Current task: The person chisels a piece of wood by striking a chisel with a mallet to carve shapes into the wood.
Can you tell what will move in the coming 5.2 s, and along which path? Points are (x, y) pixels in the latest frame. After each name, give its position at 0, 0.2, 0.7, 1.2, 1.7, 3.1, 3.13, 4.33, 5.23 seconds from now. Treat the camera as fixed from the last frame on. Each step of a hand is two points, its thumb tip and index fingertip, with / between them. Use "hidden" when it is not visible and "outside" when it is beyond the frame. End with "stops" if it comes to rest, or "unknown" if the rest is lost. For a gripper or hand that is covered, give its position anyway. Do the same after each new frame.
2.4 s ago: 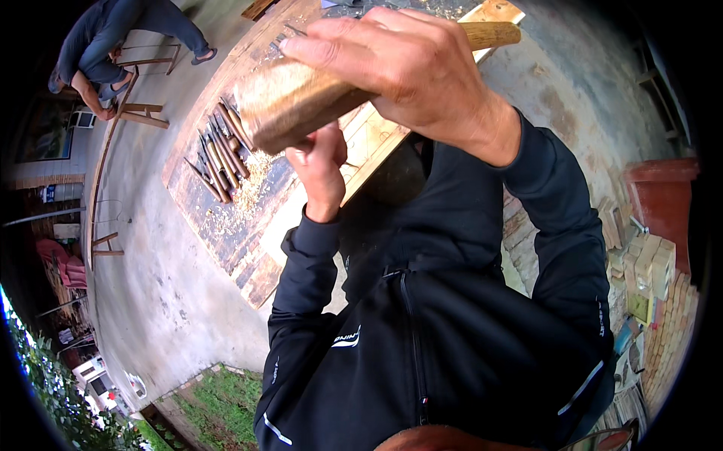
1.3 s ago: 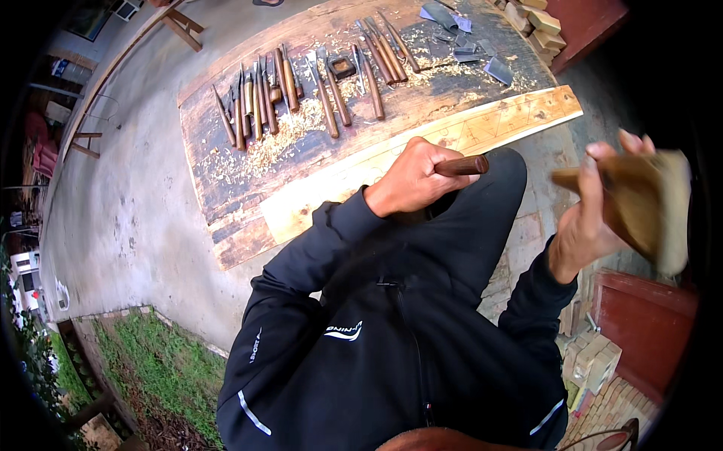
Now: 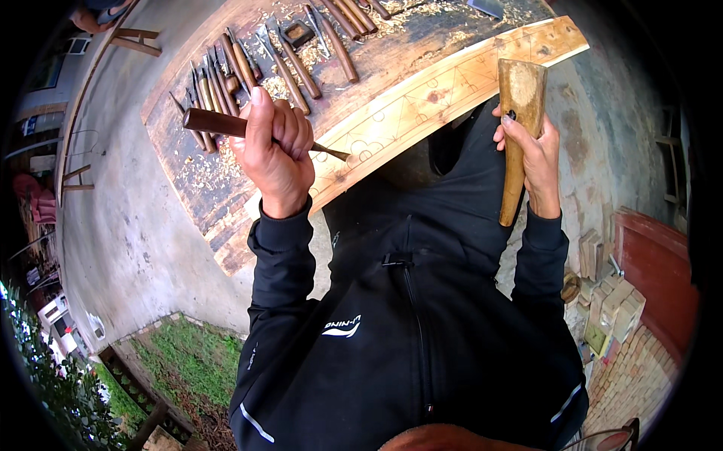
wooden mallet: (533, 129) (519, 125) (519, 125) (518, 126) (516, 125) (307, 76) (305, 76) (523, 97) (512, 95)
chisel with dark wooden handle: (265, 133) (266, 133) (268, 127) (266, 136) (270, 130) (302, 158) (299, 157) (226, 23) (250, 140)
left hand: (253, 91)/(268, 137) (255, 91)/(270, 136) (257, 84)/(271, 128) (235, 97)/(267, 135) (248, 89)/(274, 128) (311, 120)/(315, 141) (311, 121)/(315, 144) outside/(230, 22) (213, 103)/(242, 140)

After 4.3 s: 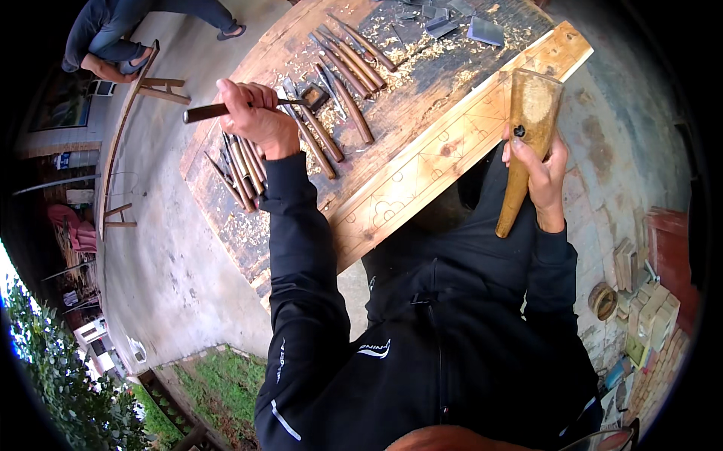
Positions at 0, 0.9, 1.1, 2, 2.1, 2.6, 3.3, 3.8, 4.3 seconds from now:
wooden mallet: (529, 138) (518, 136) (518, 136) (513, 138) (477, 130) (315, 257) (334, 210) (358, 213) (387, 189)
chisel with dark wooden handle: (243, 107) (283, 218) (290, 219) (305, 231) (314, 240) (346, 231) (335, 220) (352, 208) (341, 201)
left hand: (219, 84)/(246, 105) (246, 189)/(275, 219) (256, 190)/(283, 221) (284, 202)/(308, 230) (307, 211)/(321, 237) (347, 193)/(353, 218) (352, 188)/(353, 220) (378, 183)/(364, 209) (360, 171)/(363, 211)
right hand: (519, 139)/(516, 122) (505, 139)/(508, 126) (503, 138)/(507, 126) (498, 142)/(503, 125) (463, 152)/(472, 108) (336, 220)/(282, 222) (356, 195)/(294, 156) (387, 169)/(319, 144) (326, 204)/(265, 157)

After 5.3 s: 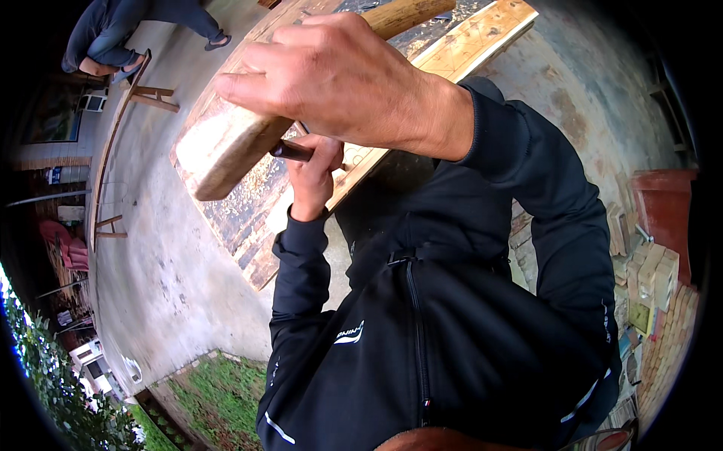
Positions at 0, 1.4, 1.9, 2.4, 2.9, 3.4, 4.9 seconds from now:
wooden mallet: (282, 110) (290, 111) (202, 80) (250, 177) (200, 108) (471, 82) (468, 88)
chisel with dark wooden handle: (310, 157) (307, 165) (304, 177) (295, 194) (303, 184) (217, 159) (362, 147)
long pale wooden plank with drawn pattern: (373, 149) (373, 149) (373, 149) (373, 149) (373, 149) (373, 149) (406, 97)
left hand: (333, 135)/(329, 160) (320, 137)/(331, 160) (313, 148)/(315, 167) (307, 186)/(303, 163) (312, 153)/(319, 170) (188, 140)/(219, 157) (403, 149)/(382, 111)
right hand: (277, 92)/(251, 73) (287, 90)/(269, 71) (254, 96)/(214, 23) (231, 160)/(232, 145) (270, 105)/(226, 65) (460, 89)/(458, 80) (462, 101)/(459, 83)

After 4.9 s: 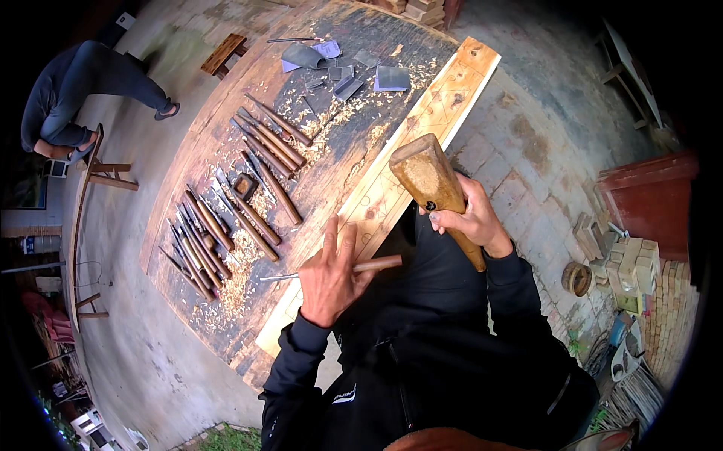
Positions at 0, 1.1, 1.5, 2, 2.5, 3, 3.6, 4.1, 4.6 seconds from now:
chisel with dark wooden handle: (333, 271) (225, 343) (239, 325) (235, 322) (245, 305) (248, 295) (242, 264) (241, 273) (243, 271)
long pale wooden plank with drawn pattern: (371, 211) (344, 243) stops
left hand: (375, 263)/(348, 227) (218, 313)/(220, 297) (185, 330)/(222, 334) (180, 327)/(222, 332) (192, 299)/(234, 311) (201, 283)/(239, 300) (214, 235)/(248, 258) (204, 244)/(234, 271) (211, 239)/(239, 270)

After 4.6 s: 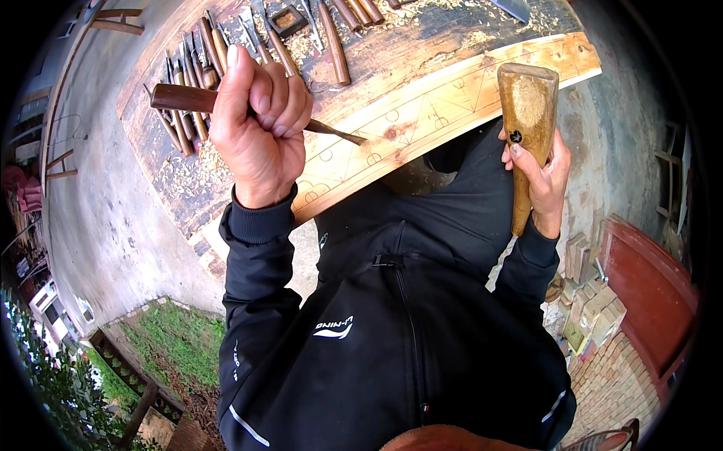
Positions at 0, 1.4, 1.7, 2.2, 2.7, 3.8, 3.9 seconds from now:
wooden mallet: hidden (540, 46) hidden (383, 162) (479, 16) (528, 56) (529, 56)
chisel with dark wooden handle: (260, 112) (326, 107) (332, 101) (345, 122) (271, 134) (314, 101) (315, 98)
left hand: (229, 51)/(254, 108) (374, 51)/(357, 114) (369, 48)/(352, 105) (341, 67)/(338, 78) (234, 73)/(266, 126) (329, 28)/(320, 98) (336, 25)/(326, 94)

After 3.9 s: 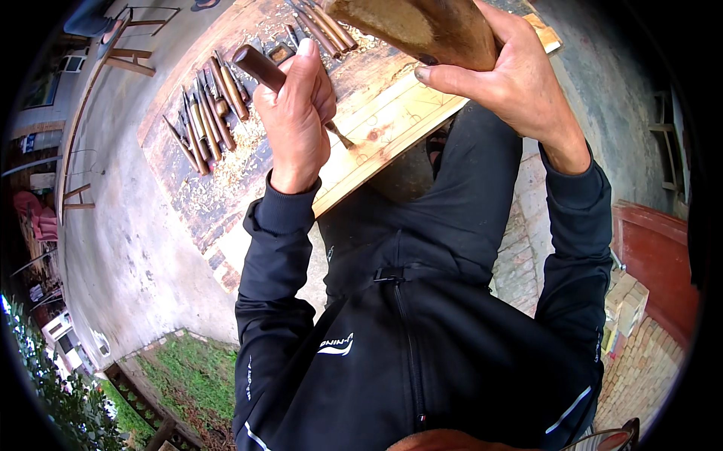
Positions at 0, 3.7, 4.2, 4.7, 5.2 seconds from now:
wooden mallet: (429, 27) (298, 43) (462, 38) (461, 44) hidden
chisel with dark wooden handle: (297, 98) (315, 109) (319, 101) (321, 98) (323, 106)
left hand: (304, 46)/(305, 95) (341, 65)/(328, 107) (358, 71)/(333, 111) (365, 79)/(334, 115) (362, 92)/(323, 124)
right hand: (429, 74)/(420, 8) outside unknown

